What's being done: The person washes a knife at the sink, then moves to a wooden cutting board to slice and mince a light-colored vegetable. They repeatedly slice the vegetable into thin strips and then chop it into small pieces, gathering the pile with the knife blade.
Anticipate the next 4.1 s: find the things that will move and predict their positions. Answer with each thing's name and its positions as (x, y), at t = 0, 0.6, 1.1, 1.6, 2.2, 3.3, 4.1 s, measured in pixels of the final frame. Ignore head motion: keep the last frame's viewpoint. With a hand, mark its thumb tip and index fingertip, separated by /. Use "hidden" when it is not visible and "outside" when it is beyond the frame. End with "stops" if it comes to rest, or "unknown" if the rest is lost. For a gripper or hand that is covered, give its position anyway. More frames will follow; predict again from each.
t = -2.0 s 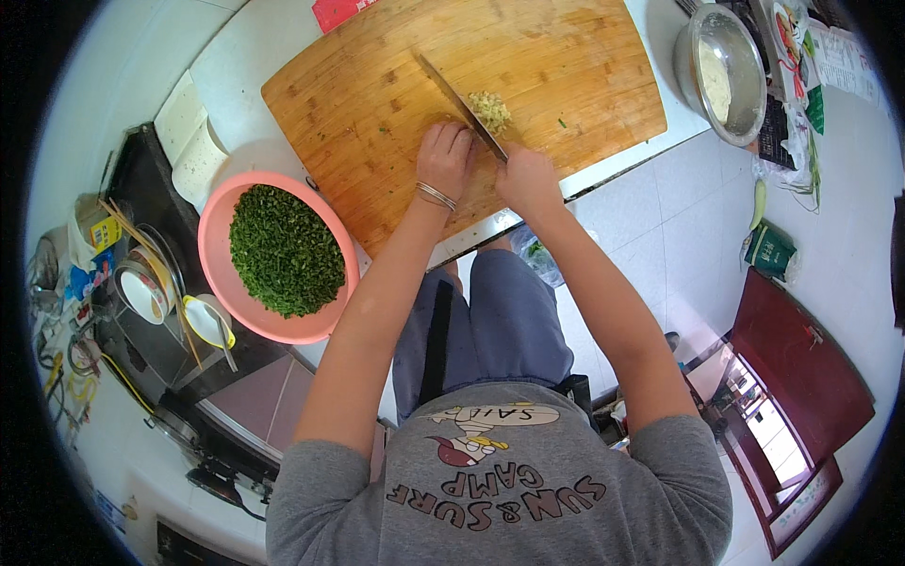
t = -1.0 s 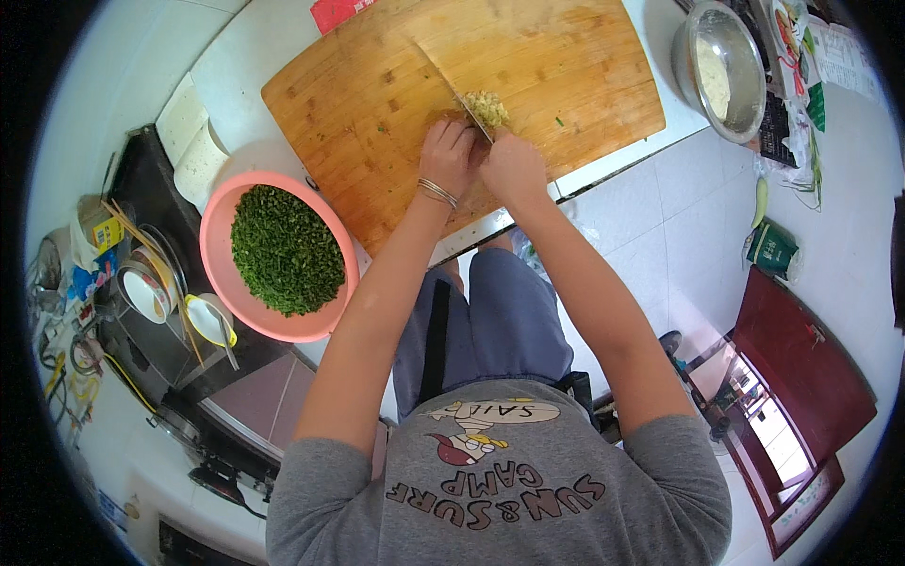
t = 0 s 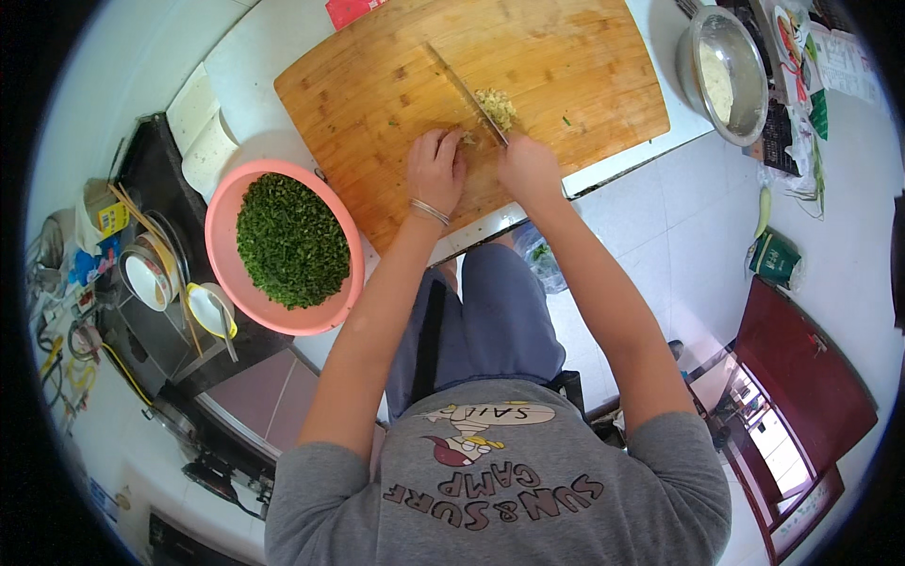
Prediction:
steel cleaver with wooden handle: (481, 112) (505, 105) (495, 114) (494, 105) (493, 104) (491, 106) (505, 94)
left hand: (455, 154)/(459, 133) (481, 138)/(475, 122) (482, 134)/(477, 121) (480, 132)/(477, 126) (470, 136)/(467, 128) (474, 138)/(472, 127) (469, 121)/(464, 111)
right hand: (506, 155)/(511, 154) (515, 147)/(523, 147) (512, 153)/(521, 158) (511, 148)/(515, 149) (508, 150)/(511, 149) (512, 148)/(517, 152) (521, 136)/(528, 140)

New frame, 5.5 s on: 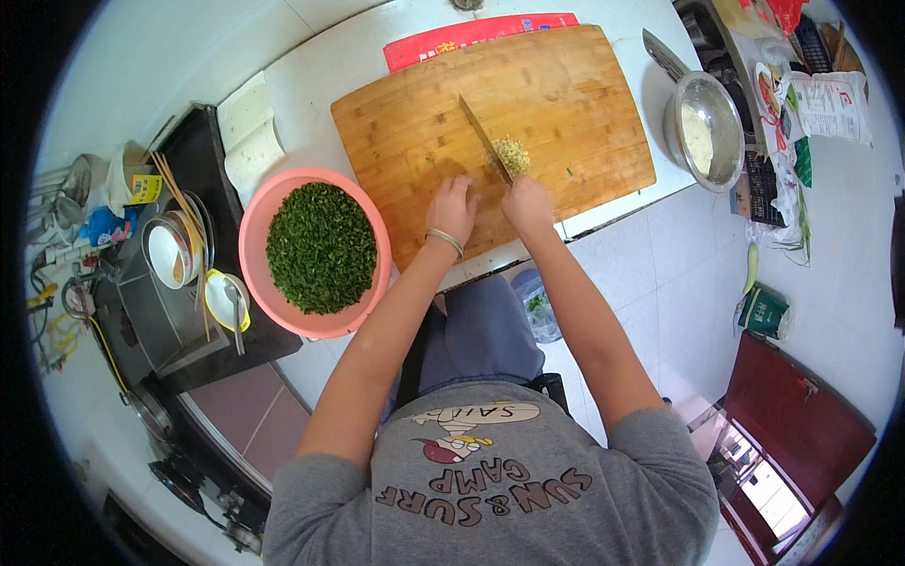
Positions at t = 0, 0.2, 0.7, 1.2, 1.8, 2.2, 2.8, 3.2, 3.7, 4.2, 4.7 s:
steel cleaver with wooden handle: (493, 154) (488, 153) (510, 147) (517, 148) (507, 152) (510, 149) (500, 162) (492, 154) (507, 148) (497, 155) (517, 156)
left hand: (475, 199)/(469, 184) (471, 197)/(465, 183) (486, 176)/(477, 160) (498, 173)/(495, 155) (476, 196)/(473, 180) (473, 197)/(469, 179) (471, 185)/(471, 169) (468, 190)/(468, 175) (473, 187)/(471, 170) (480, 181)/(477, 166) (486, 180)/(485, 166)
right hand: (512, 192)/(514, 196) (508, 192)/(510, 195) (522, 185)/(525, 189) (527, 184)/(534, 193) (519, 187)/(523, 194) (523, 185)/(527, 189) (516, 198)/(520, 202) (505, 189)/(512, 195) (518, 187)/(521, 192) (512, 192)/(516, 194) (529, 190)/(535, 194)

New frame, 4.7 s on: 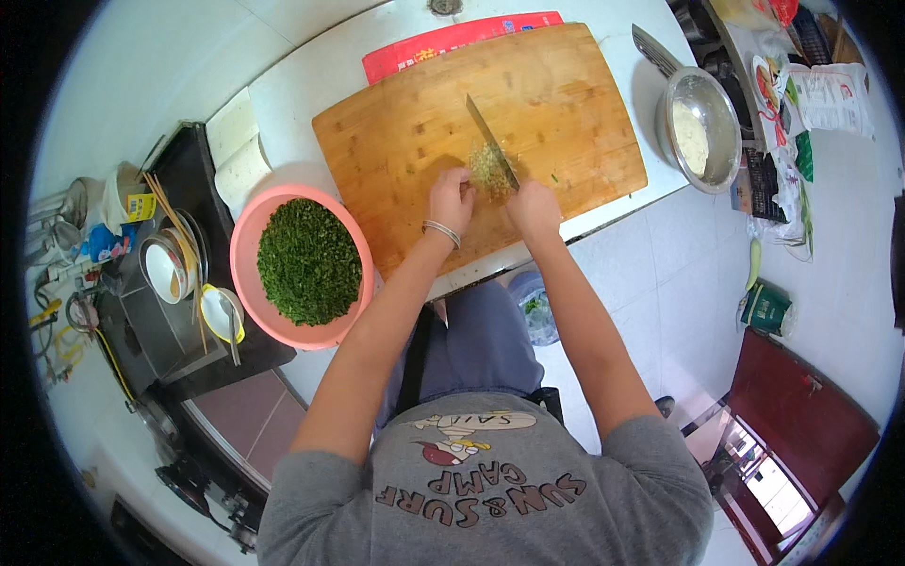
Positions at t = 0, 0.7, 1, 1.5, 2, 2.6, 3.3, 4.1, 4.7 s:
steel cleaver with wooden handle: (501, 158) (510, 148) (510, 155) (493, 151) (498, 149) (499, 157) (495, 154) (467, 161) (485, 156)
left hand: (470, 185)/(467, 170) (473, 158)/(467, 129) (466, 185)/(466, 159) (461, 200)/(457, 176) (485, 202)/(461, 167) (467, 184)/(456, 159) (459, 206)/(454, 181) (444, 201)/(435, 177) (452, 201)/(447, 178)
right hand: (513, 193)/(521, 196) (522, 185)/(526, 191) (518, 190)/(525, 199) (507, 187)/(512, 191) (508, 184)/(516, 189) (501, 197)/(508, 206) (502, 193)/(508, 198) (480, 199)/(486, 203) (492, 194)/(499, 201)

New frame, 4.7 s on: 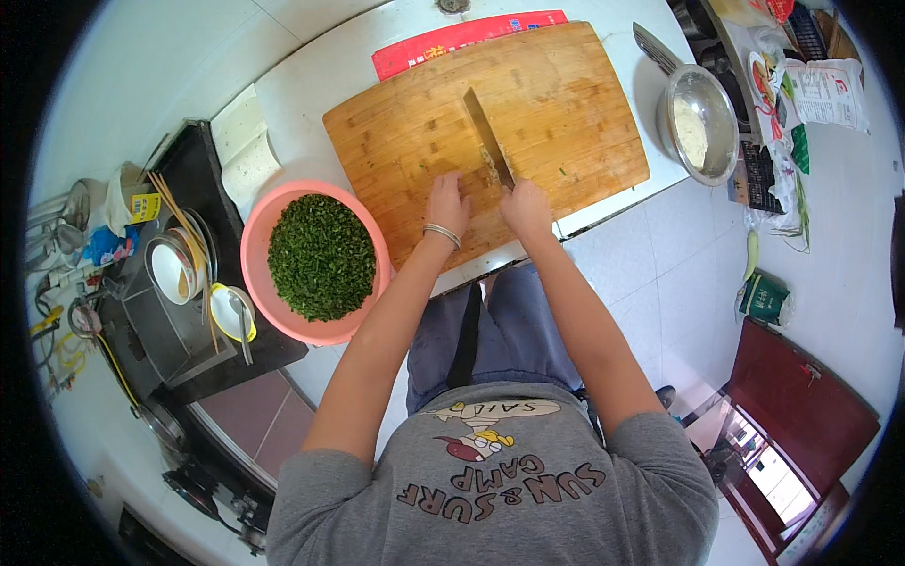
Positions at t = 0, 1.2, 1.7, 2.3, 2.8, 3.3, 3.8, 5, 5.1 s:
steel cleaver with wooden handle: (496, 154) (532, 154) (501, 155) (491, 156) (490, 159) (495, 153) (513, 149) (492, 169) (491, 163)
left hand: (465, 198)/(459, 176) (465, 185)/(485, 143) (461, 208)/(467, 163) (460, 212)/(464, 168) (455, 215)/(459, 172) (457, 208)/(463, 166) (459, 206)/(463, 164) (463, 200)/(465, 184) (462, 200)/(463, 184)
right hand: (503, 191)/(510, 198) (522, 187)/(524, 199) (515, 192)/(519, 195) (507, 193)/(511, 196) (507, 197)/(510, 199) (513, 191)/(516, 193) (525, 189)/(528, 194) (508, 201)/(514, 207) (507, 198)/(513, 204)

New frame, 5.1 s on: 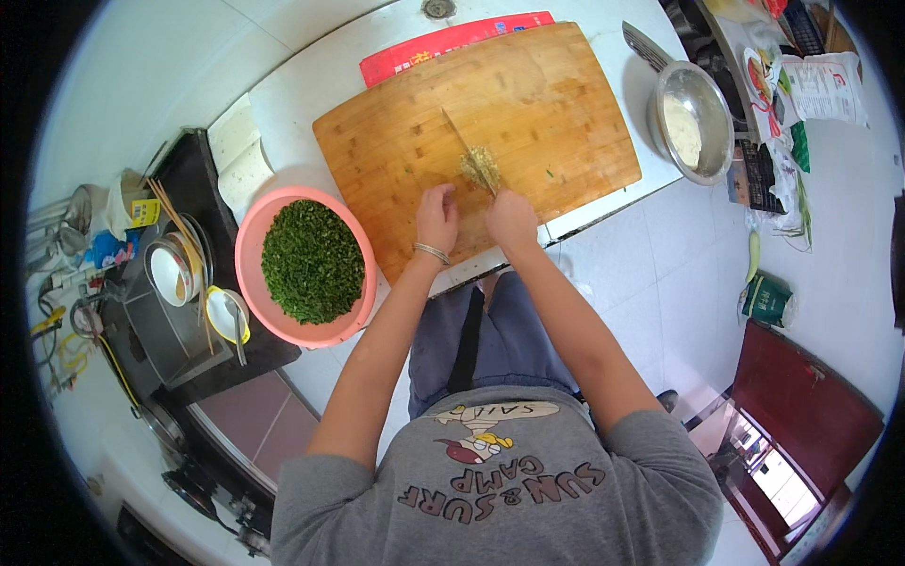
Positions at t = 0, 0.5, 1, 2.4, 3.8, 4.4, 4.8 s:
steel cleaver with wooden handle: (477, 167) (457, 182) (478, 167) (477, 159) (518, 186) (535, 173) (534, 208)
left hand: (448, 205)/(449, 189) (435, 211)/(434, 196) (442, 206)/(442, 191) (450, 198)/(450, 181) (448, 153)/(463, 126) (473, 155)/(473, 131) (484, 177)/(486, 152)
right hand: (493, 201)/(500, 208) (474, 218)/(480, 219) (492, 202)/(501, 206) (488, 196)/(497, 202) (538, 210)/(546, 209) (532, 200)/(537, 220) (533, 223)/(525, 243)

